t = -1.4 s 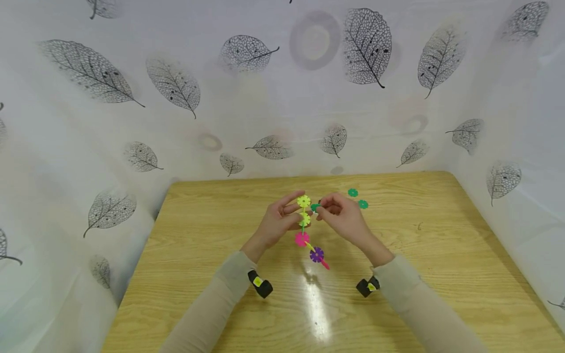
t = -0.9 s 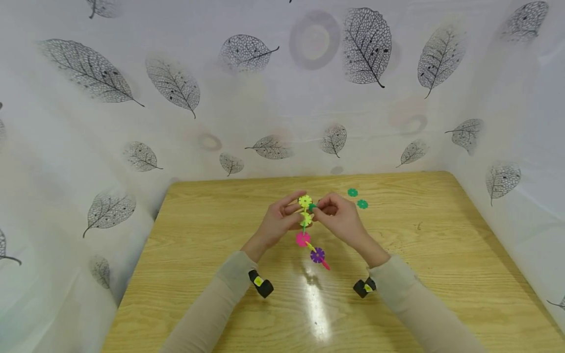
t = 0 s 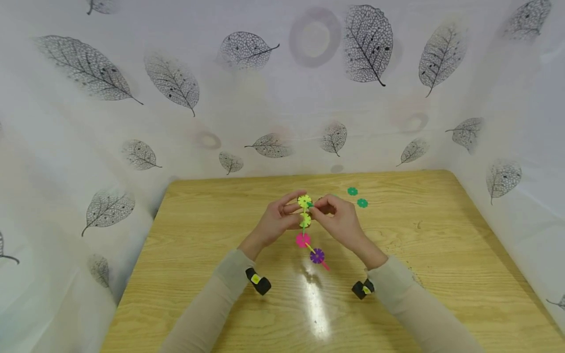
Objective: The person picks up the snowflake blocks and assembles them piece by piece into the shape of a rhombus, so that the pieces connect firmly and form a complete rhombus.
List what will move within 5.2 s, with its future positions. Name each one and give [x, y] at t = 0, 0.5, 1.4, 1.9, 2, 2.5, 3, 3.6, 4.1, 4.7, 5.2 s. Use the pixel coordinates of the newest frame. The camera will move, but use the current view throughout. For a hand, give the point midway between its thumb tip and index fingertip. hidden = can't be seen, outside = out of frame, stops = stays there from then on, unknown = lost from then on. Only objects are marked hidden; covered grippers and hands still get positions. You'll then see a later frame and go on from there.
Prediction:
multicolored snowflake block chain: [304, 233] [302, 234] [298, 229] stops
teal snowflake block: [311, 205] [309, 207] [304, 204] stops
teal snowflake block: [362, 203] [362, 203] [362, 203] [362, 203] [362, 202] [363, 203] [361, 204] [349, 212] [334, 210] [322, 208] [315, 210]
left hand: [304, 205] [303, 204] [295, 200] stops
right hand: [310, 211] [312, 211] [351, 202] [359, 204] [360, 203] [362, 203] [360, 205] [352, 208] [337, 207] [324, 209] [316, 209]

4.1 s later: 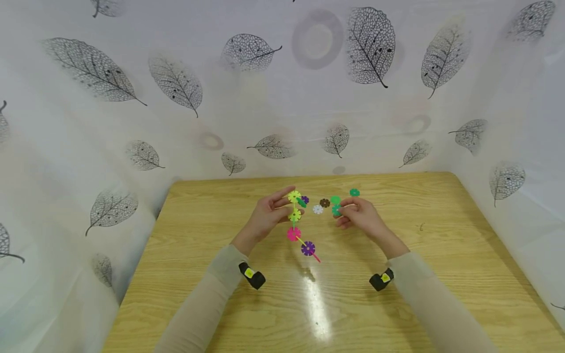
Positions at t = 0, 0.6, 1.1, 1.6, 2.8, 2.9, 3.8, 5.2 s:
teal snowflake block: [336, 211] [324, 209] [317, 211] [314, 209] [313, 208] [313, 208] [313, 204] [309, 207]
right hand: [339, 209] [326, 210] [318, 210] [315, 210] [315, 208] [315, 208] [316, 205] [321, 203]

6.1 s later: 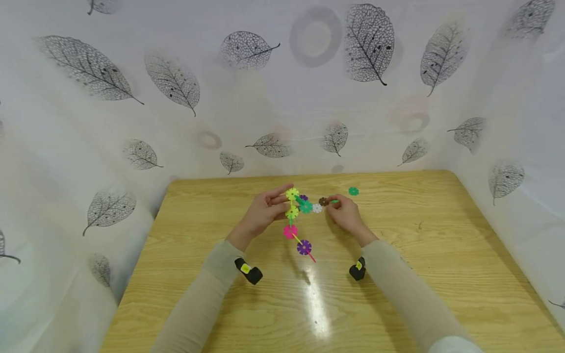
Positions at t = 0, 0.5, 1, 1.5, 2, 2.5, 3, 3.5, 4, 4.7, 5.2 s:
brown snowflake block: [324, 201] [324, 201] [324, 205] [325, 205] [320, 208] [314, 209] [312, 209] [311, 208] stops
right hand: [327, 203] [324, 200] [326, 206] [325, 209] [319, 212] [315, 216] [311, 216] [310, 216] [312, 217] [311, 214] [310, 212]

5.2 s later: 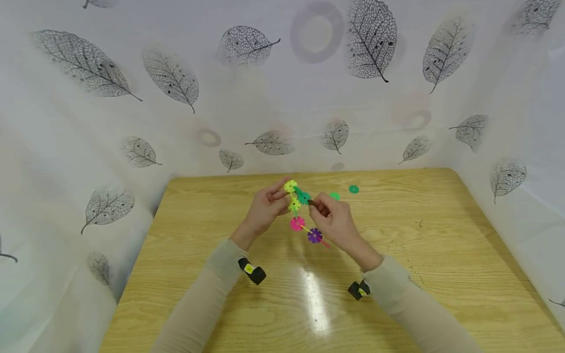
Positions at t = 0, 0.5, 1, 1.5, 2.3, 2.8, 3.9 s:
multicolored snowflake block chain: [297, 216] [298, 214] [295, 215] [292, 219] [292, 226] [288, 222] [288, 220]
teal snowflake block: [298, 191] [299, 190] [296, 192] [291, 197] [288, 204] [281, 201] [279, 200]
teal snowflake block: [304, 198] [305, 196] [303, 197] [299, 201] [297, 203] [290, 200] [288, 199]
brown snowflake block: [312, 202] [313, 199] [310, 201] [308, 204] [306, 206] [301, 203] [298, 201]
left hand: [290, 188] [290, 186] [290, 187] [293, 194] [301, 205] [295, 201] [293, 200]
right hand: [310, 211] [310, 208] [309, 209] [305, 210] [306, 211] [324, 207] [340, 207]

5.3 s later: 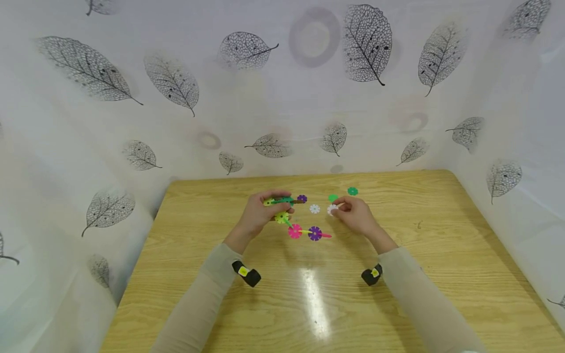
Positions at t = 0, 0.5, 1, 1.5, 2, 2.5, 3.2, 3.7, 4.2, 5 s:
multicolored snowflake block chain: [286, 222] [286, 221] [287, 221] [288, 220] [288, 220] [290, 221] [291, 220] [292, 223] [296, 229] [296, 239]
teal snowflake block: [278, 201] [278, 201] [279, 201] [279, 200] [279, 201] [281, 202] [280, 204] [281, 205] [287, 214] [284, 229]
teal snowflake block: [287, 200] [287, 200] [289, 201] [289, 200] [289, 201] [290, 202] [288, 202] [290, 203] [296, 210] [293, 223]
brown snowflake block: [298, 202] [298, 202] [299, 203] [300, 202] [299, 203] [301, 204] [299, 204] [301, 205] [305, 207] [300, 216]
white snowflake block: [332, 209] [322, 204] [315, 202] [311, 201] [311, 202] [310, 204] [308, 204] [309, 205] [312, 204] [307, 210]
left hand: [290, 201] [290, 201] [291, 201] [291, 199] [291, 199] [293, 201] [293, 201] [295, 203] [297, 207] [302, 213]
right hand: [333, 209] [323, 203] [318, 199] [314, 199] [312, 199] [311, 201] [309, 202] [309, 203] [312, 199] [308, 206]

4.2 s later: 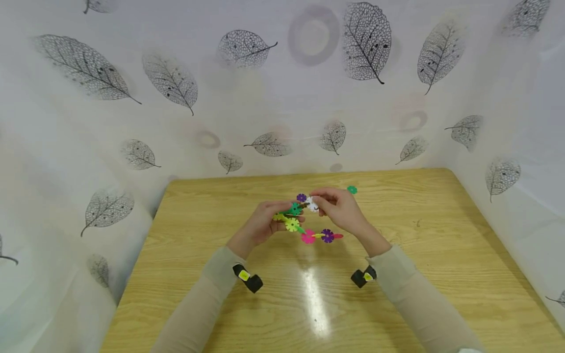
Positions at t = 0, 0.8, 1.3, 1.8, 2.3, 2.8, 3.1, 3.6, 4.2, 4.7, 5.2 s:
multicolored snowflake block chain: [296, 227] [296, 238] [295, 242] [295, 241] [295, 238] [294, 237] [291, 233] stops
teal snowflake block: [286, 213] [284, 227] [283, 232] [284, 231] [283, 230] hidden hidden hidden hidden hidden hidden
teal snowflake block: [296, 209] [292, 222] [291, 227] [291, 227] [290, 225] [286, 227] [283, 225] stops
white snowflake block: [312, 203] [307, 209] [306, 214] [306, 213] [306, 212] [305, 210] [301, 205] stops
right hand: [311, 198] [308, 205] [307, 210] [307, 209] [307, 207] [307, 204] [318, 195] [322, 205] [317, 209] stops

